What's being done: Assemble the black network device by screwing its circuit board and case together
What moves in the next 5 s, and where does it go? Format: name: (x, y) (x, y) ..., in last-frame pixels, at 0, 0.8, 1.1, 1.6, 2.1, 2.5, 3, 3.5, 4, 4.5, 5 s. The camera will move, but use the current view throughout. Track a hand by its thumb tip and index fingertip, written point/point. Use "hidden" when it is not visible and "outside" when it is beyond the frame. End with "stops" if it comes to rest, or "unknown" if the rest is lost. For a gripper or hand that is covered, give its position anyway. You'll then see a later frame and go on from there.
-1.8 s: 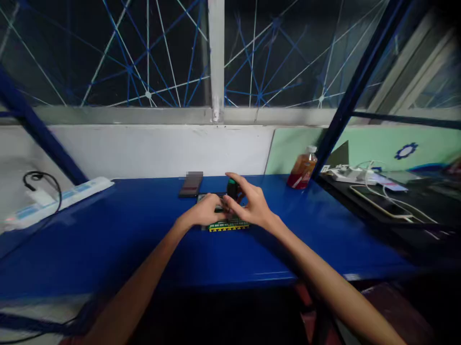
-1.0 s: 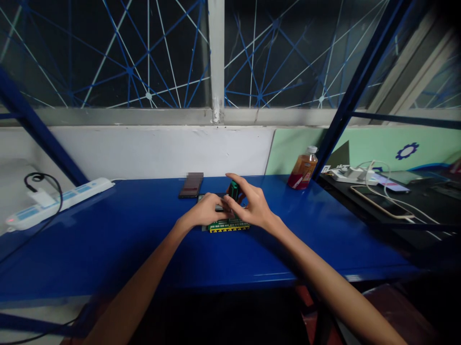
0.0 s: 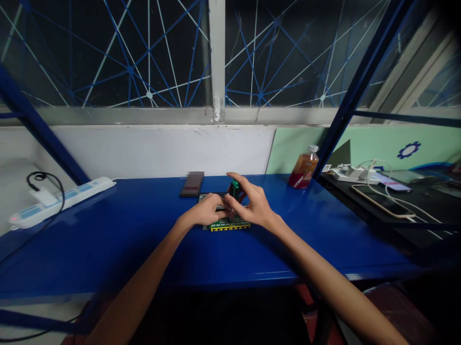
green and black screwdriver: (234, 192) (231, 191) (232, 190) (268, 169) (275, 172) (274, 173) (274, 173) (270, 173) (270, 174) (257, 176) (255, 176)
left hand: (229, 214)/(231, 219) (230, 214)/(225, 222) (231, 214)/(228, 219) (237, 234)/(237, 210) (237, 232)/(236, 212) (239, 229)/(236, 213) (240, 228)/(236, 213) (240, 228)/(236, 213) (241, 227)/(236, 213) (240, 207)/(239, 205) (237, 202)/(239, 206)
right hand: (230, 199)/(227, 175) (227, 199)/(225, 178) (229, 199)/(228, 175) (264, 169)/(272, 152) (271, 172)/(278, 158) (271, 173)/(277, 160) (270, 173)/(276, 159) (267, 174)/(273, 159) (266, 174)/(272, 160) (257, 168)/(263, 160) (255, 169)/(263, 158)

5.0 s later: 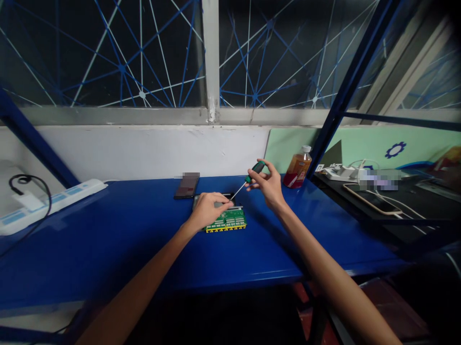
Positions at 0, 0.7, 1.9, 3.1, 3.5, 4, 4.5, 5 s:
green and black screwdriver: (250, 176) (250, 174) (213, 185) stops
left hand: (233, 203)/(235, 206) (232, 203)/(232, 204) (211, 205)/(214, 205) stops
right hand: (250, 170)/(257, 159) (248, 172)/(258, 153) (210, 190)/(210, 167) stops

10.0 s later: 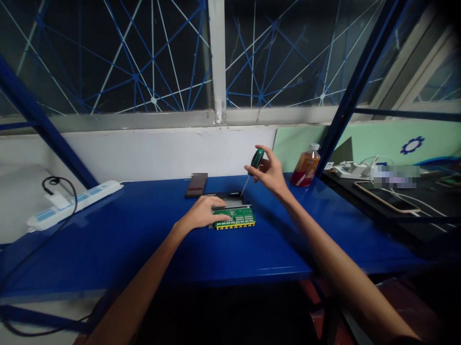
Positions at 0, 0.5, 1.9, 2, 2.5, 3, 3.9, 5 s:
green and black screwdriver: (254, 165) (263, 194) (264, 201) (264, 201) (264, 201) (264, 201) hidden hidden
circuit board on black base plate: (232, 217) (233, 216) (232, 209) (232, 207) (231, 205) (229, 191) (226, 195) (226, 202)
black device case cover: (226, 196) (226, 196) (226, 196) (226, 196) (226, 196) (226, 196) (226, 196) (226, 210)
left hand: (232, 219)/(230, 208) (233, 231)/(234, 212) (233, 214)/(234, 209) (232, 210)/(233, 208) (228, 201)/(230, 204) (212, 182)/(215, 178) (219, 208)/(214, 190) (218, 217)/(214, 198)
right hand: (248, 168)/(256, 148) (257, 194)/(256, 182) (262, 178)/(265, 180) (262, 175)/(264, 178) (246, 206)/(255, 206) (246, 190)/(258, 196) (242, 188)/(252, 199) (238, 212)/(241, 195)

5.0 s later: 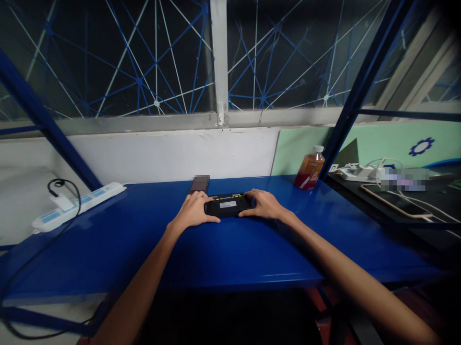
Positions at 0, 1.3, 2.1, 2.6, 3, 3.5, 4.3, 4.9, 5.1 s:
black device case cover: (228, 214) (227, 198) (226, 198) (227, 197) (227, 196) (226, 197) stops
right hand: (240, 215)/(243, 198) (240, 218)/(243, 199) (240, 219)/(242, 198) (245, 220)/(244, 196) (244, 219)/(243, 197) (242, 219)/(240, 201) (242, 223)/(241, 206) (246, 226)/(243, 206) (246, 224)/(244, 206)

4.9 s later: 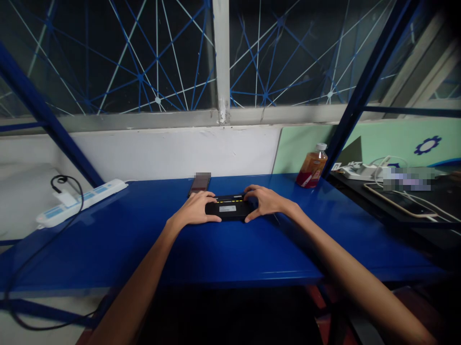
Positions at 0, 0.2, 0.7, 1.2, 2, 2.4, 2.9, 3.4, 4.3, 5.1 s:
black device case cover: (228, 197) (228, 198) (227, 197) (227, 196) (228, 195) (227, 196) (228, 196) (228, 196) (228, 214) (228, 214)

